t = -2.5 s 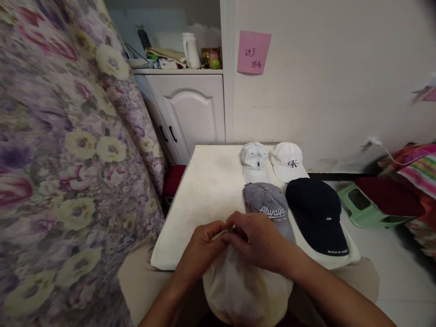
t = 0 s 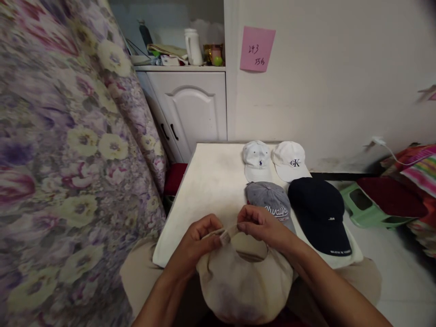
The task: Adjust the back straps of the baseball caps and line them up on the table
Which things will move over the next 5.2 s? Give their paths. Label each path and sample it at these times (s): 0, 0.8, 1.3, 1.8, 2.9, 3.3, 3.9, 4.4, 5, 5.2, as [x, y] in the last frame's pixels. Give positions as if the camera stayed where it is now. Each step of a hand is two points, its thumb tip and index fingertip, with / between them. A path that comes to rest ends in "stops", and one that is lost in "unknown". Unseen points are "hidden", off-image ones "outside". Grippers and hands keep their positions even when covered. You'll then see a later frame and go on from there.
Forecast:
beige baseball cap: [245, 279] [242, 275] [239, 268] [227, 243] [211, 242] [208, 249] [211, 249] [206, 176] [217, 160] [216, 162]
left hand: [224, 238]/[219, 237] [218, 234]/[219, 239] [210, 214]/[210, 216] [197, 214]/[199, 209] unknown
right hand: [238, 227]/[241, 228] [256, 204]/[256, 208] [272, 232]/[262, 226] [248, 206]/[243, 204] [241, 201]/[233, 203] [239, 225]/[233, 222] [233, 210]/[222, 216] [233, 228]/[223, 234] [223, 234]/[217, 237] [224, 235]/[217, 237]

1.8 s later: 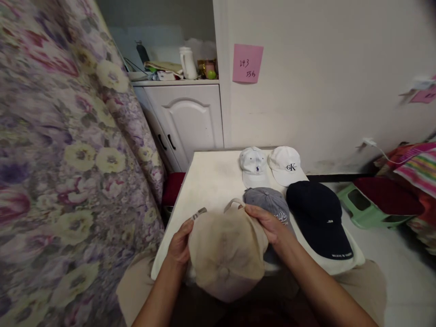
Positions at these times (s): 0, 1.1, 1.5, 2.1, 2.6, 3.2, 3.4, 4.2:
beige baseball cap: [227, 253] [212, 253] [209, 260] [212, 259] [204, 186] [215, 168] [215, 171] [213, 172]
right hand: [247, 213]/[242, 211] [240, 209]/[232, 210] [239, 232]/[233, 231] [233, 218]/[222, 225] [233, 237]/[223, 244] [223, 244]/[218, 247] stops

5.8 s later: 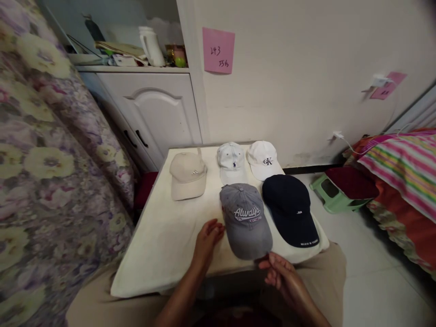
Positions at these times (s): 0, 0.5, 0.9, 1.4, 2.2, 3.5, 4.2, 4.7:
gray Always baseball cap: [246, 219] [244, 226] [232, 225] [236, 269] [245, 300] [248, 308] [243, 302] [244, 299]
left hand: [220, 227]/[216, 220] [215, 210]/[222, 211] [199, 192]/[203, 193] [220, 231]/[228, 224] [234, 268]/[234, 266] [245, 271]/[247, 279] [243, 262]/[243, 270] [238, 257]/[240, 268]
right hand: [268, 257]/[266, 259] [264, 258]/[264, 269] [258, 263]/[254, 262] [263, 240]/[258, 235] [265, 245]/[258, 243] [253, 276]/[247, 272] [252, 266]/[242, 263] [252, 262]/[244, 261]

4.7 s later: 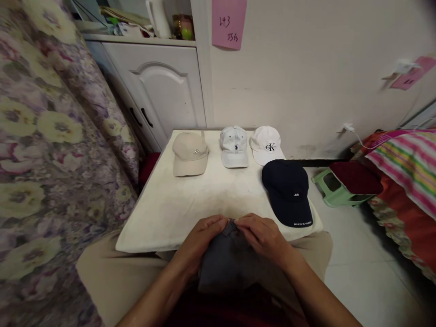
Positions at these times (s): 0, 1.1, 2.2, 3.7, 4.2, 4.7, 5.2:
left hand: [229, 221]/[230, 232] [234, 226]/[232, 232] [237, 228]/[234, 236] [239, 228]/[232, 237] [237, 227]/[235, 237] [237, 228]/[236, 235] [233, 229]/[232, 238]
right hand: [242, 228]/[234, 226] [242, 229]/[234, 225] [245, 234]/[234, 224] [246, 230]/[238, 228] [246, 226]/[243, 224] [251, 215]/[243, 218] [246, 219]/[249, 226]

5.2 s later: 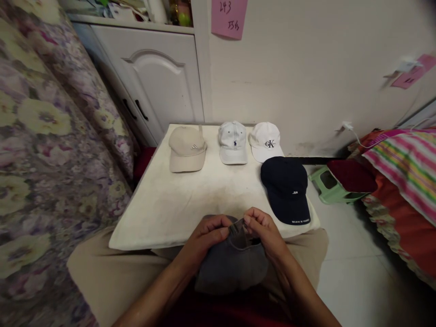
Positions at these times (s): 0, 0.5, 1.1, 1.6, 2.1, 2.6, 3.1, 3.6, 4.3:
gray Always baseball cap: [232, 259] [227, 256] [233, 248] [233, 220] [230, 222] [231, 226] [227, 233] [224, 234] [230, 233]
left hand: [231, 228]/[231, 237] [218, 220]/[219, 227] [193, 178]/[193, 176] [210, 181]/[215, 184] [210, 186]/[212, 186] [201, 205]/[204, 203] [195, 203]/[198, 207] [198, 202]/[206, 198] [205, 210]/[205, 204]
right hand: [244, 217]/[247, 224] [261, 226]/[252, 225] [283, 234]/[269, 222] [259, 194]/[257, 190] [255, 206]/[248, 202] [258, 194]/[249, 194] [258, 204]/[248, 204] [255, 210]/[242, 211] [253, 201]/[238, 201]

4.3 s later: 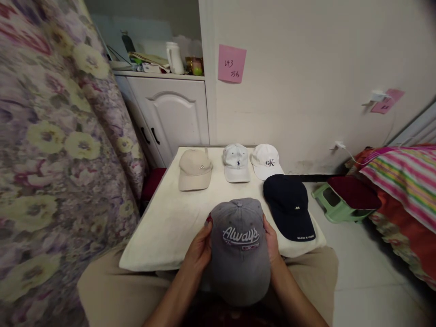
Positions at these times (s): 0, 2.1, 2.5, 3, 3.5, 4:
gray Always baseball cap: [239, 248] [192, 163] [191, 163] [191, 170] stops
left hand: [215, 225]/[215, 219] [182, 174]/[179, 165] [181, 171]/[178, 163] [183, 187]/[183, 184] [184, 188]/[186, 189] [192, 188]/[182, 179]

